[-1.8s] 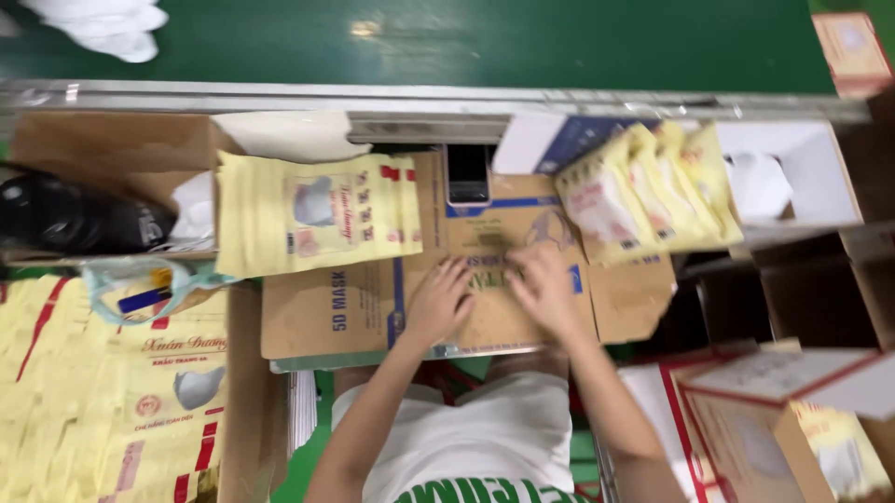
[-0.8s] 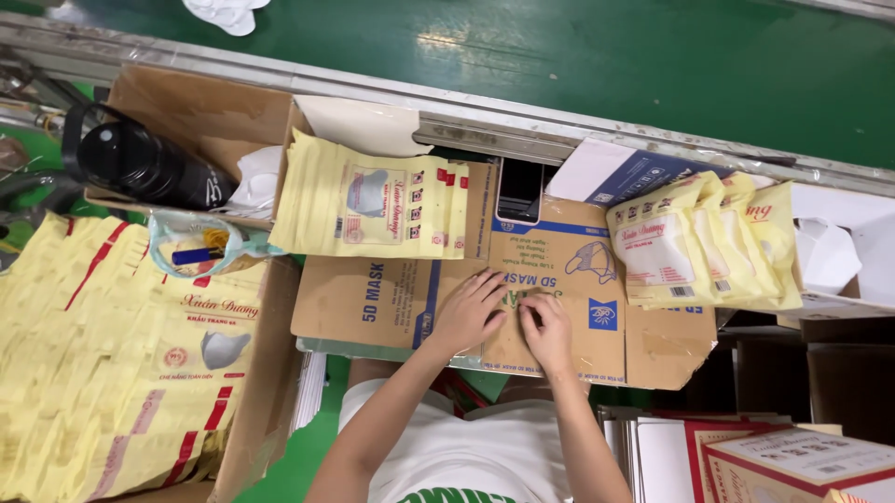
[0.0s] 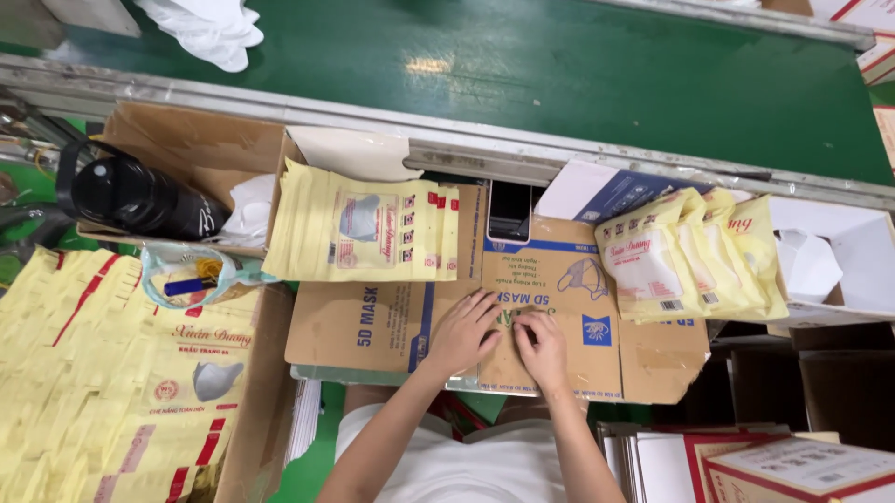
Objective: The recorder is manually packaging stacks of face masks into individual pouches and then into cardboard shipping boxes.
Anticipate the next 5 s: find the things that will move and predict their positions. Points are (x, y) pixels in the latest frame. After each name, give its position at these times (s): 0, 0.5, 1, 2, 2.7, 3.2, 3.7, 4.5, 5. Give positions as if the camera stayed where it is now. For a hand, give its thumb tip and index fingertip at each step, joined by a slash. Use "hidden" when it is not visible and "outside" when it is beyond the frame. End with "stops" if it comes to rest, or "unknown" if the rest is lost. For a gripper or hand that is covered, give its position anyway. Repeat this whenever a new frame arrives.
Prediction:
stack of white face masks: (207, 25) (207, 25) (207, 25) outside (573, 269) (532, 341) (526, 325) (558, 324) (561, 319)
yellow mask pouch: (358, 228) (358, 228) (358, 228) (358, 228) (358, 228) (358, 228) (358, 228) (358, 228) (390, 233)
left hand: (499, 336)/(499, 307) (499, 336)/(499, 308) (497, 335)/(497, 307) (372, 67)/(329, 10) (541, 329)/(549, 256) (530, 354)/(515, 279) (515, 328)/(504, 296) (409, 236)/(408, 231) (452, 262)/(453, 260)
right hand: (518, 327)/(518, 321) (517, 328)/(518, 321) (516, 327)/(517, 321) (519, 318)/(520, 314) (578, 313)/(599, 290) (514, 347)/(572, 300) (541, 333)/(552, 309) (565, 337)/(584, 319) (562, 333)/(578, 317)

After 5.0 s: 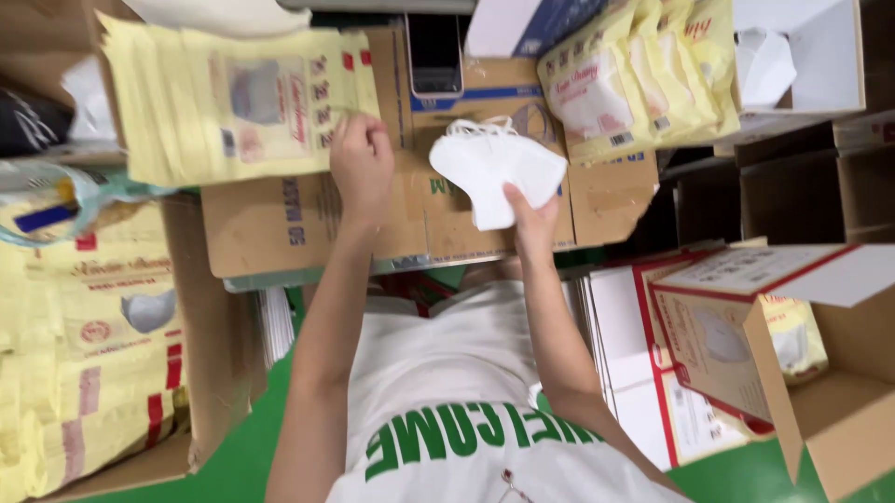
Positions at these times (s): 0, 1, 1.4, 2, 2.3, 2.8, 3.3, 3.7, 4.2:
stack of white face masks: (496, 170) (466, 160) (509, 193) (498, 220) hidden hidden hidden hidden hidden
yellow mask pouch: (273, 106) (429, 108) (428, 140) (432, 236) (445, 241) (448, 225) (451, 214) (531, 94) (551, 73)
bunch of filled yellow pouches: (638, 77) (638, 77) (638, 77) (638, 77) (638, 77) (638, 77) (638, 77) (638, 77) (642, 47)
left hand: (369, 131)/(369, 128) (438, 169)/(434, 156) (464, 191)/(453, 172) (465, 226)/(445, 207) (472, 216)/(452, 204) (456, 191)/(451, 184) (436, 195)/(438, 186) (265, 177)/(261, 186) (550, 103)/(494, 59)
right hand: (510, 188)/(525, 167) (489, 183)/(505, 155) (508, 192)/(534, 169) (516, 230)/(515, 200) (493, 237)/(486, 227) (497, 212)/(497, 202) (488, 223)/(486, 188) (553, 144)/(578, 92) (652, 117)/(741, 98)

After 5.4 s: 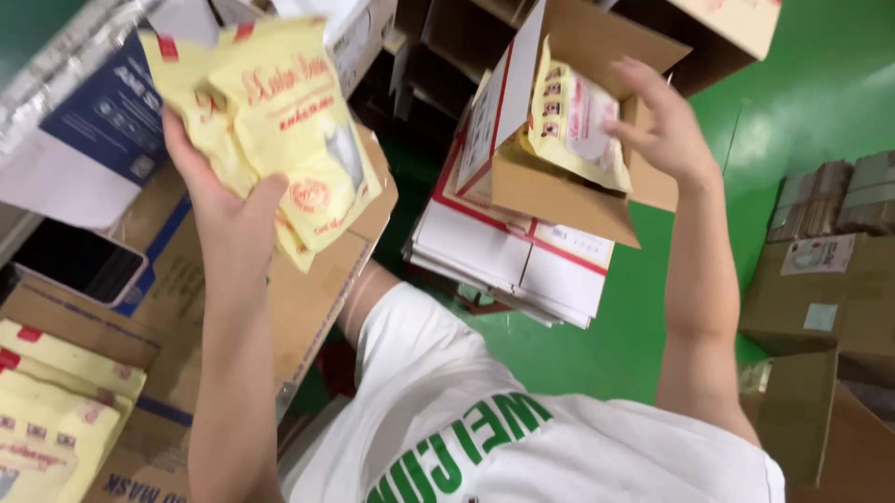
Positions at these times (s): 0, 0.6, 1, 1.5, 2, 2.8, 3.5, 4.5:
bunch of filled yellow pouches: (266, 126) (541, 59) (548, 110) (592, 148) (575, 163) hidden hidden hidden
red and white printed cardboard box: (566, 133) (566, 133) (558, 122) (575, 161) (558, 160) (545, 193) (533, 211) (545, 205)
orange tape dispenser: hidden hidden hidden hidden hidden (596, 127) (545, 171) (610, 152)
left hand: (281, 186)/(183, 112) (561, 133)/(542, 98) (525, 210)/(529, 186) (554, 238)/(515, 165) (530, 267)/(525, 237) (496, 186)/(492, 143) (455, 149)/(463, 143) (471, 185)/(448, 161)
right hand: (599, 133)/(612, 78) (585, 57)/(570, 4) (598, 92)/(605, 26) (531, 188)/(519, 153) (655, 132)/(651, 99) (606, 160)/(616, 143) (607, 157)/(588, 158) (622, 212)/(624, 196)

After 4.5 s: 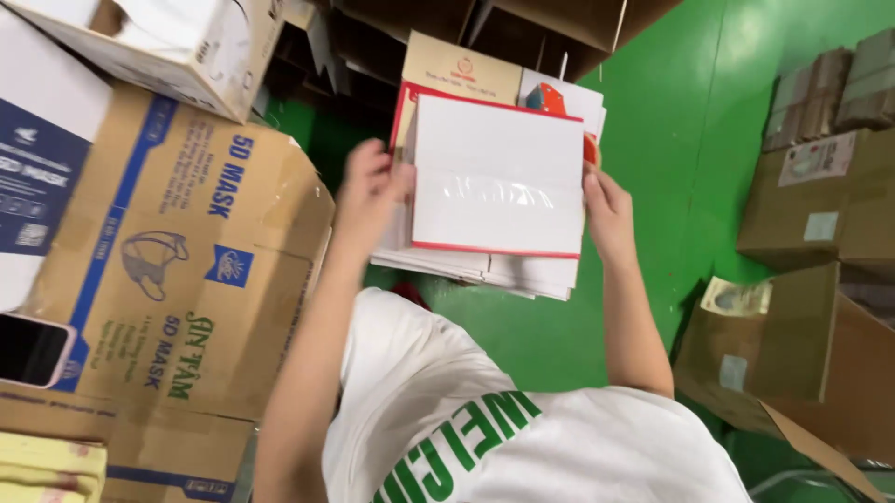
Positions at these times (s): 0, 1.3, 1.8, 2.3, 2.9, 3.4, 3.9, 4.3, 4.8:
red and white printed cardboard box: (562, 20) outside (629, 83) (500, 69) (532, 76) stops
stack of white face masks: hidden hidden hidden hidden hidden outside outside outside (141, 379)
left hand: (412, 172)/(382, 141) (469, 218)/(469, 160) (605, 225)/(725, 211) (444, 207)/(475, 171) (222, 368)/(168, 342) (85, 470)/(63, 467) outside (0, 381)/outside (202, 360)/(49, 356)
right hand: (577, 184)/(579, 165) (638, 19)/outside (759, 86)/(739, 73) (594, 97)/(593, 79) (266, 310)/(246, 309) (164, 353)/(150, 355) (164, 340)/(148, 343) (141, 307)/(85, 269) (211, 352)/(148, 275)

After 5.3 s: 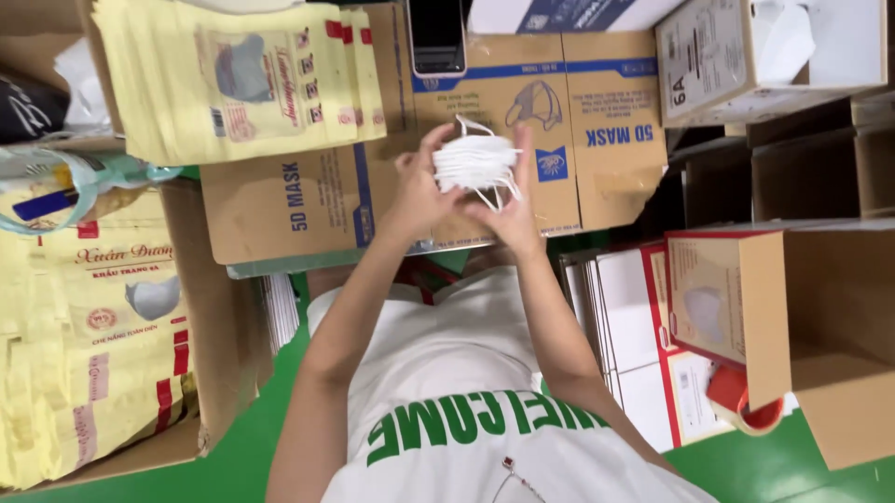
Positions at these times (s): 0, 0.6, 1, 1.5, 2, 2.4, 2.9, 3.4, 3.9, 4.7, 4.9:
stack of white face masks: (474, 162) (459, 162) (452, 185) (467, 175) (475, 158) (474, 150) (503, 166) (510, 160) (490, 174) (541, 208) (518, 205)
yellow mask pouch: (246, 81) (246, 81) (246, 81) (246, 81) (246, 81) (246, 81) (258, 92) (236, 74) (381, 104) (459, 206) (426, 193)
left hand: (466, 203)/(446, 134) (451, 200)/(436, 153) (445, 211)/(436, 166) (469, 193)/(451, 161) (478, 195)/(449, 137) (444, 178)/(442, 162) (334, 94)/(319, 81) (311, 87)/(301, 87) (433, 155)/(429, 148) (462, 213)/(459, 185) (457, 208)/(450, 182)
right hand: (463, 215)/(521, 134) (489, 191)/(517, 146) (567, 157)/(568, 158) (505, 167)/(518, 154) (466, 202)/(504, 133) (488, 182)/(497, 158) (511, 191)/(520, 173) (516, 186)/(526, 165) (486, 190)/(494, 167) (521, 213)/(529, 179) (499, 230)/(510, 169)

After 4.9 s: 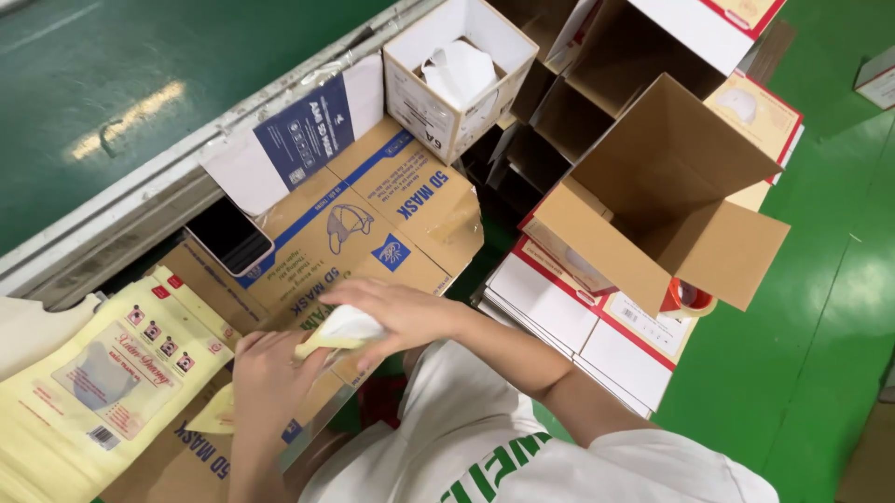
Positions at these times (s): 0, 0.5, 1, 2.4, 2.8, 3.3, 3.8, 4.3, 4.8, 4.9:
stack of white face masks: (350, 326) (386, 340) hidden hidden hidden hidden hidden hidden hidden hidden
yellow mask pouch: (287, 366) (324, 385) (320, 376) (347, 289) (428, 109) (443, 122) stops
left hand: (327, 351)/(307, 337) (348, 356)/(332, 343) (310, 353)/(306, 342) (305, 312)/(301, 298) (351, 326)/(347, 316) (357, 330)/(356, 322) (353, 322)/(349, 312) (123, 307)/(95, 294) outside outside
right hand: (364, 345)/(335, 297) (384, 344)/(366, 338) (375, 353)/(358, 345) (396, 287)/(389, 237) (447, 127)/(447, 108) (410, 246)/(406, 229) (358, 301)/(351, 290) (359, 292)/(356, 285) stops

